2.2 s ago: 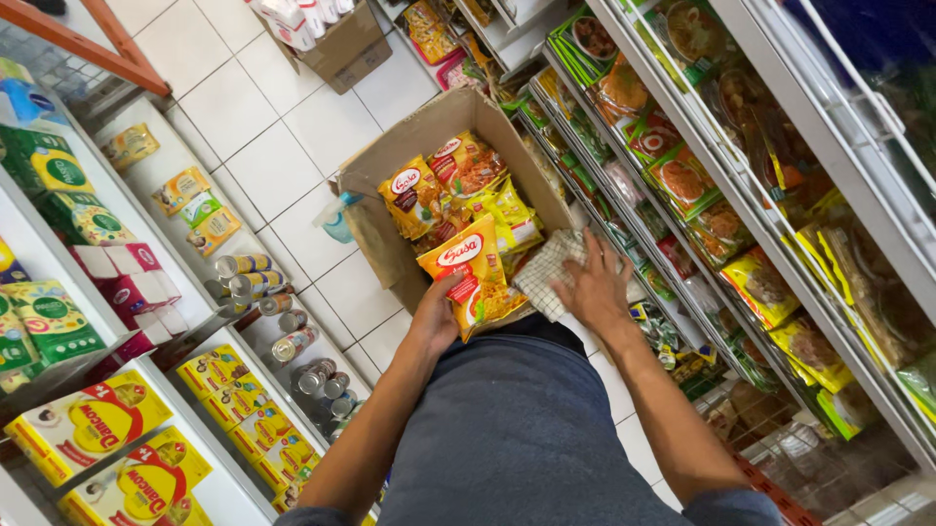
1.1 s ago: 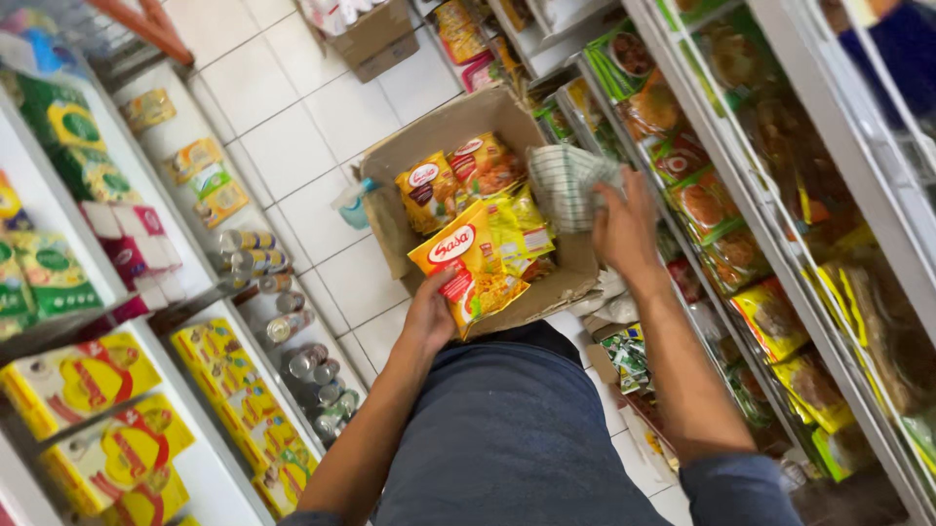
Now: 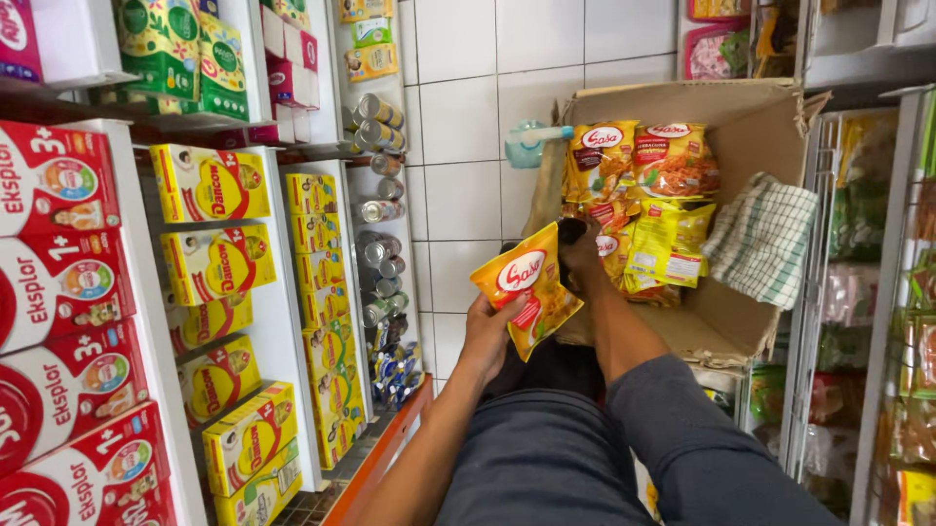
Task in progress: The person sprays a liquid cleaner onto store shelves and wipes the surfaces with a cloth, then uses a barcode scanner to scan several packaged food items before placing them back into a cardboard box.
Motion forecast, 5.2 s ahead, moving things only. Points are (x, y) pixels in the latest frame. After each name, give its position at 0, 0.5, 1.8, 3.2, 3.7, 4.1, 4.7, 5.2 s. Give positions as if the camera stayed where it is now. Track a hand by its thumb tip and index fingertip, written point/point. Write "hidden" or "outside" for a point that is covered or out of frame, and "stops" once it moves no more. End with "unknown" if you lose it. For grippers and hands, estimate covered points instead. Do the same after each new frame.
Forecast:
black barcode scanner: (570, 234) (579, 235) (680, 314) (764, 332) (785, 388) (787, 444) (829, 485) outside
yellow Sasa seasoning flour packet: (526, 289) (536, 288) (578, 303) (663, 309) (688, 329) (698, 300) (762, 385) (844, 501)
left hand: (522, 298)/(517, 282) (529, 293)/(528, 277) (554, 264)/(580, 267) (584, 336)/(611, 357) (672, 299)/(693, 287) (680, 308)/(689, 279) (730, 406)/(743, 386) (824, 476)/(852, 413)
right hand: (553, 233)/(580, 215) (556, 239)/(588, 227) (676, 312)/(668, 292) (705, 336)/(691, 308) (713, 385)/(736, 349) (740, 429)/(763, 416) (814, 483)/(823, 438) outside

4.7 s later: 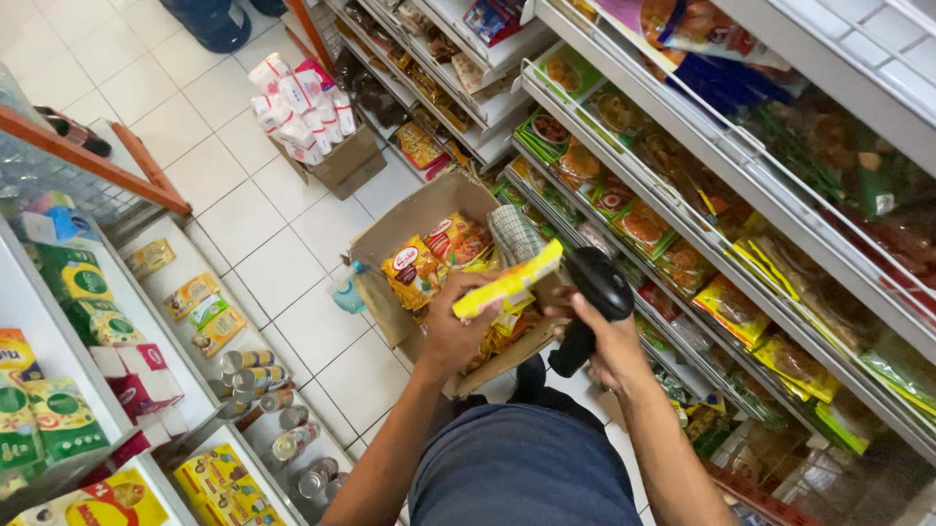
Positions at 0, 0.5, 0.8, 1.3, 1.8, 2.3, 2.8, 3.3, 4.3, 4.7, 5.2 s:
black barcode scanner: (592, 298) (719, 304) (775, 344) outside outside outside outside outside (511, 334) (520, 343) (516, 349)
yellow Sasa seasoning flour packet: (509, 282) (608, 299) (659, 302) outside outside outside outside outside hidden hidden hidden
left hand: (503, 304)/(495, 289) (567, 293)/(560, 257) (632, 313)/(639, 293) (921, 342)/(934, 301) outside outside outside outside (475, 320)/(473, 309) (483, 320)/(479, 316) (486, 305)/(488, 293)
right hand: (578, 302)/(573, 281) (658, 326)/(677, 302) (699, 344)/(735, 322) (896, 441)/outside outside outside outside outside (493, 336)/(496, 336) (508, 337)/(509, 335) (503, 342)/(505, 345)

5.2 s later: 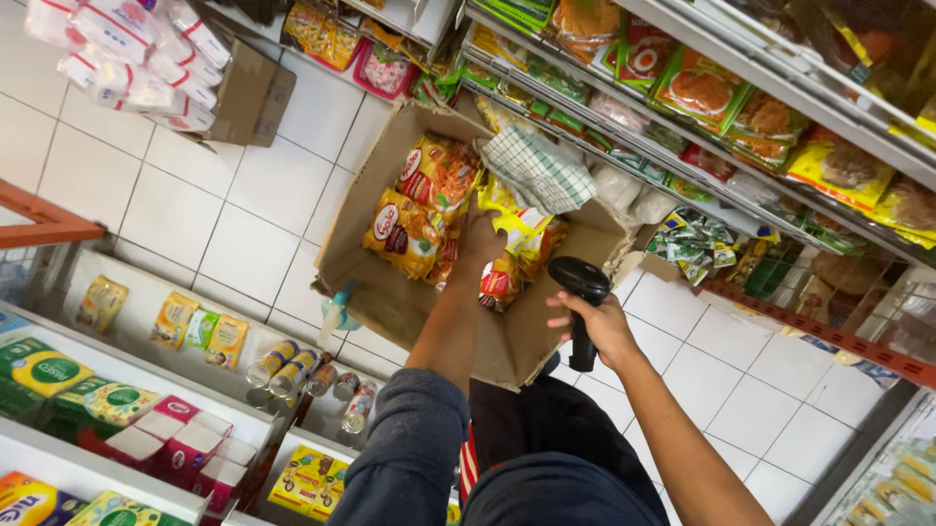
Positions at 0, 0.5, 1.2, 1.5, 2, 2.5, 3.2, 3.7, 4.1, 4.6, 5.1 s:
black barcode scanner: (581, 295) (578, 289) (671, 281) (802, 281) (812, 290) (780, 322) (732, 311) (659, 366) (712, 342) (823, 302) outside
yellow Sasa seasoning flour packet: (519, 224) (524, 235) (581, 311) (675, 307) (680, 310) (634, 354) (581, 327) (546, 305) (584, 301) (679, 300) (792, 275)
left hand: (505, 232)/(499, 213) (513, 253)/(510, 251) (568, 360)/(554, 340) (647, 345)/(635, 309) (663, 348)/(631, 307) (653, 373)/(637, 352) (585, 348)/(591, 329) (545, 318)/(550, 302) (594, 344)/(595, 324) (707, 457)/(697, 391) (862, 308)/(853, 288)
right hand: (563, 295)/(561, 291) (562, 291)/(558, 278) (641, 319)/(633, 277) (763, 332)/(748, 279) (770, 340)/(754, 289) (770, 353)/(738, 332) (688, 333)/(690, 322) (636, 403)/(644, 382) (695, 350)/(672, 318) (745, 339)/(772, 300) (908, 347)/outside

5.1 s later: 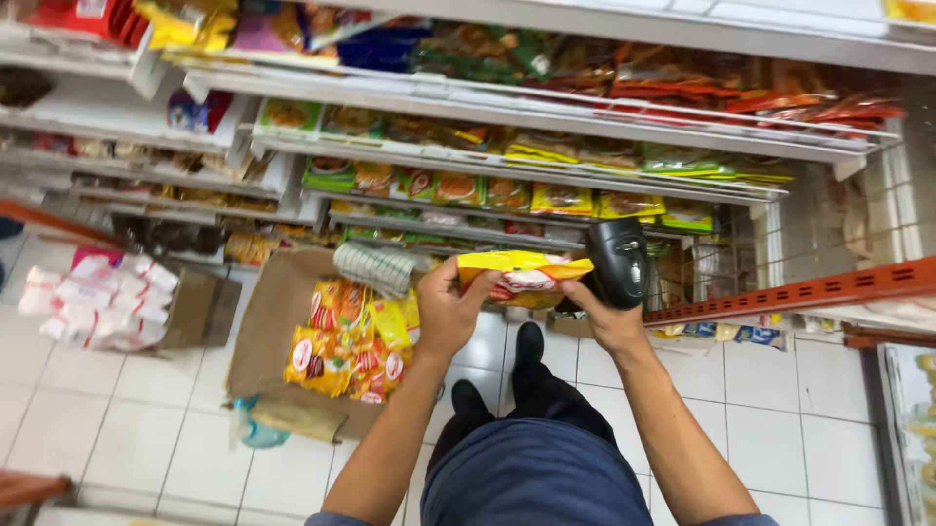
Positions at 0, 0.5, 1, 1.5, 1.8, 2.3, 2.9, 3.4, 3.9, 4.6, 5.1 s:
black barcode scanner: (616, 264) (734, 258) outside outside outside outside outside (746, 169) (486, 295) (437, 345) (436, 341)
yellow Sasa seasoning flour packet: (524, 276) (632, 200) (851, 113) outside outside outside outside outside hidden hidden hidden
left hand: (491, 273)/(491, 264) (625, 151)/(624, 155) (873, 84)/outside outside outside outside outside (685, 166)/(697, 151) (420, 342)/(425, 342) (403, 372)/(396, 374) (400, 358)/(395, 363)
right hand: (564, 287)/(574, 258) (684, 275)/(706, 211) (902, 188)/outside outside outside outside outside (704, 170)/(705, 150) (471, 311)/(470, 302) (422, 350)/(424, 351) (421, 347)/(426, 348)

